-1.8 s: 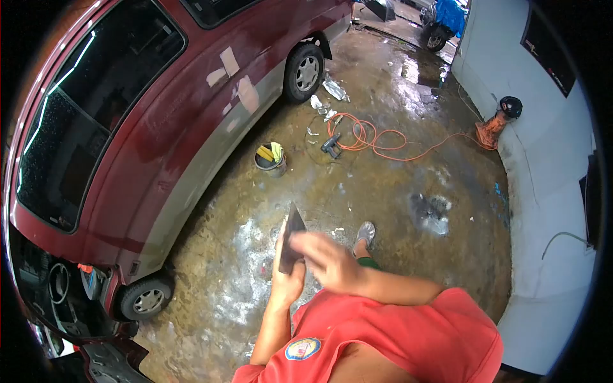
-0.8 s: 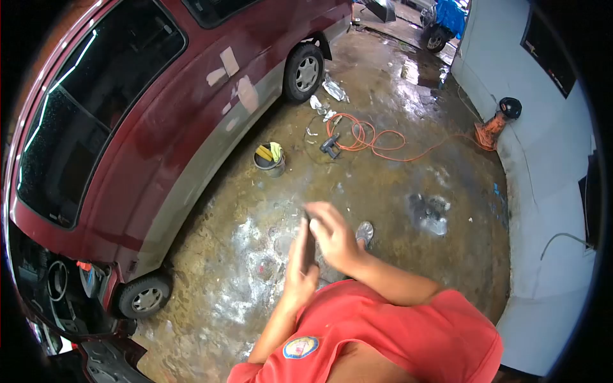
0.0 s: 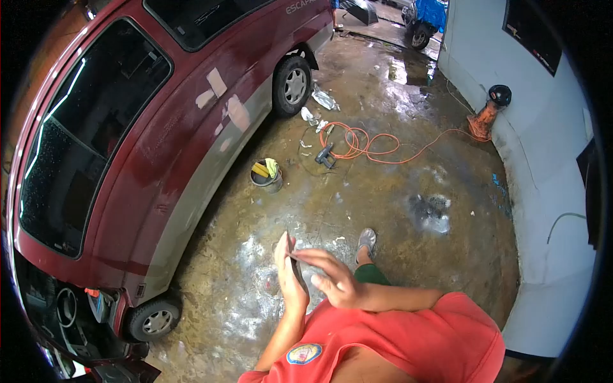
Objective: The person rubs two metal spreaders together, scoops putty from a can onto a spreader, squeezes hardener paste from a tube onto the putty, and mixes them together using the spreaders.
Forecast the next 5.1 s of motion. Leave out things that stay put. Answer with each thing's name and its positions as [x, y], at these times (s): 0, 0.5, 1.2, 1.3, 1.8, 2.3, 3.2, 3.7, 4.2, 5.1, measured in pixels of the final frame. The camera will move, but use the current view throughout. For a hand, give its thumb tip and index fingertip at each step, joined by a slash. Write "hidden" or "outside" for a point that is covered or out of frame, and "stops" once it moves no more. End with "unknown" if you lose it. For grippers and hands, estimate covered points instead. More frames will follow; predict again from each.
metal spreader: [295, 268] [291, 249] [289, 253] [306, 262] [293, 267] [304, 268] [305, 253] [305, 258] [308, 247] [318, 215]
metal spreader: hidden hidden hidden [299, 212] [330, 247] [331, 197] [336, 254] [337, 259] [342, 252] [349, 231]
left hand: [283, 261]/[278, 238] [299, 275]/[299, 249] [302, 275]/[302, 248] [311, 282]/[307, 246] [274, 267]/[284, 257] [305, 279]/[302, 262] [277, 258]/[286, 248] [284, 249]/[292, 248] [298, 264]/[303, 266] [254, 268]/[258, 272]
right hand: [316, 273]/[302, 256] [312, 280]/[292, 266] [304, 260]/[293, 241] [311, 229]/[306, 214] [335, 258]/[328, 239] [328, 177]/[334, 164] [328, 237]/[326, 235] [329, 243]/[327, 243] [336, 231]/[332, 231] [349, 210]/[347, 209]

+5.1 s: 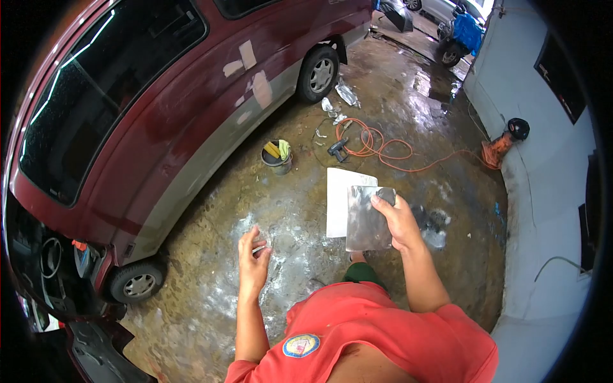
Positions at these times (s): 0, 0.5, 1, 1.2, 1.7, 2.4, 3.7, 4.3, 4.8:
metal spreader: [342, 197] [301, 196] [332, 188] [318, 207] [297, 167] [277, 130] [259, 198] [235, 219] [236, 219]
metal spreader: [370, 218] [317, 223] [315, 238] [287, 245] [254, 229] [264, 165] [226, 225] [221, 175] [219, 193]
left hand: [263, 241]/[265, 246] [317, 253]/[313, 227] [315, 254]/[317, 242] [300, 262]/[285, 234] [268, 247]/[253, 220] [259, 170]/[257, 162] [217, 233]/[238, 209] [212, 182]/[222, 177] [224, 226]/[226, 229]
right hand: [374, 197]/[370, 196] [337, 209]/[329, 202] [347, 200]/[342, 191] [325, 223]/[320, 214] [268, 234]/[251, 217] [279, 132]/[274, 129] [256, 204]/[265, 194] [243, 211]/[262, 199] [241, 218]/[249, 210]

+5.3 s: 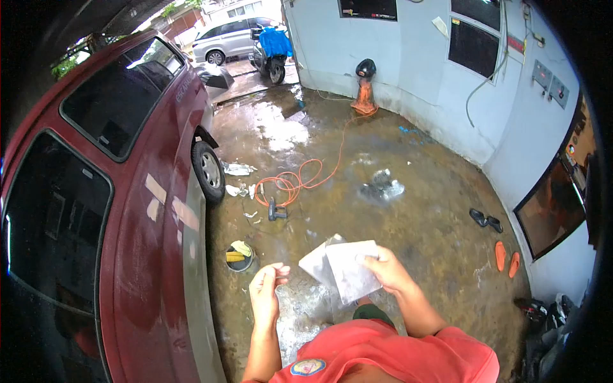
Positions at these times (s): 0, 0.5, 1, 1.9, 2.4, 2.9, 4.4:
metal spreader: [353, 270] [361, 256] [348, 284] [400, 284] [480, 294] [502, 323] [231, 284]
metal spreader: [319, 261] [330, 241] [315, 279] [377, 267] [468, 273] [496, 305] [207, 270]
left hand: [275, 269]/[285, 269] [314, 286]/[314, 274] [300, 278]/[302, 286] [367, 281]/[365, 287] [424, 299]/[424, 294] [439, 336]/[433, 334] [224, 288]/[234, 283]
right hand: [361, 258]/[353, 251] [368, 244]/[361, 241] [353, 273]/[347, 270] [409, 272]/[406, 265] [492, 286]/[488, 280] [512, 319]/[509, 316] [237, 272]/[234, 274]

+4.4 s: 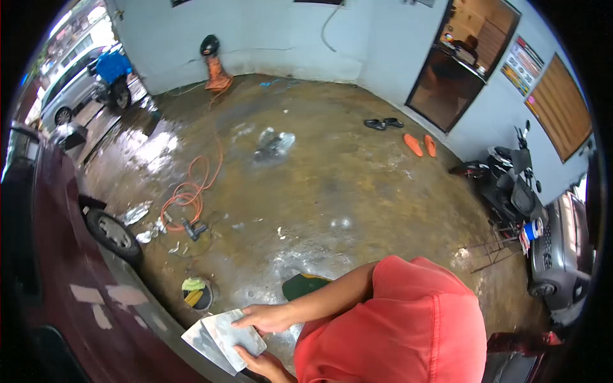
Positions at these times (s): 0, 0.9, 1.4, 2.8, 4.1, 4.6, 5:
metal spreader: [236, 337] [234, 375] [229, 373] [222, 374] [394, 277] [508, 299] [530, 302]
metal spreader: [205, 345] [225, 375] [220, 373] [216, 372] [386, 259] [472, 256] [494, 263]
left hand: [235, 347]/[234, 332] [229, 375]/[243, 382] [222, 372]/[240, 379] [225, 375]/[228, 382] [389, 283]/[388, 272] [466, 266]/[468, 258] [496, 256]/[493, 257]
right hand: [234, 323]/[229, 327] [129, 302]/[120, 291] [121, 303]/[114, 293] [122, 308]/[115, 297] [401, 287]/[389, 281] [507, 304]/[506, 301] [527, 303]/[529, 294]

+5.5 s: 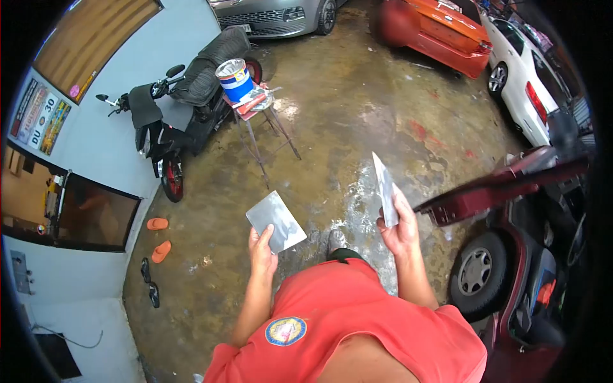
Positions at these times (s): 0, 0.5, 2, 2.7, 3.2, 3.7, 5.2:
metal spreader: [385, 190] [360, 73] [268, 29] [225, 48] [220, 64] hidden [237, 79]
metal spreader: [276, 222] [287, 207] [256, 73] [249, 63] stops
left hand: [269, 224]/[266, 216] [281, 202]/[287, 204] [254, 73]/[250, 77] [246, 62]/[246, 68] [247, 66]/[245, 71] stops
right hand: [398, 195]/[387, 180] [369, 73]/[364, 69] [272, 23]/[271, 26] [226, 43]/[224, 47] [222, 58]/[223, 60] [228, 72]/[229, 74] [230, 80]/[229, 84]

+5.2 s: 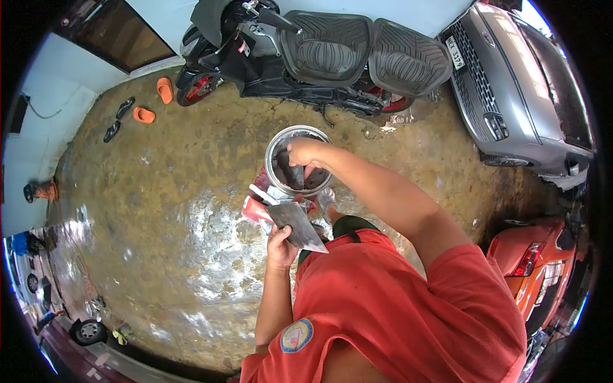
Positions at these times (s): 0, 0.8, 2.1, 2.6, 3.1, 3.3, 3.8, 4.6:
metal spreader: [298, 173] [350, 175] [305, 356] [308, 374] [301, 376] [304, 370] [273, 339] [353, 378]
metal spreader: [297, 227] [271, 183] [309, 361] [318, 375] [311, 382] [313, 381] outside outside
left hand: [289, 229]/[292, 205] [258, 184]/[263, 176] [308, 374]/[297, 360] outside/[307, 375] outside/[301, 382] outside/[302, 382] outside outside
right hand: [288, 164]/[286, 160] [363, 164]/[354, 141] [320, 338]/[315, 371] [320, 360]/[320, 382] [314, 361]/outside [316, 356]/[312, 382] [292, 338]/[266, 334] [345, 369]/outside

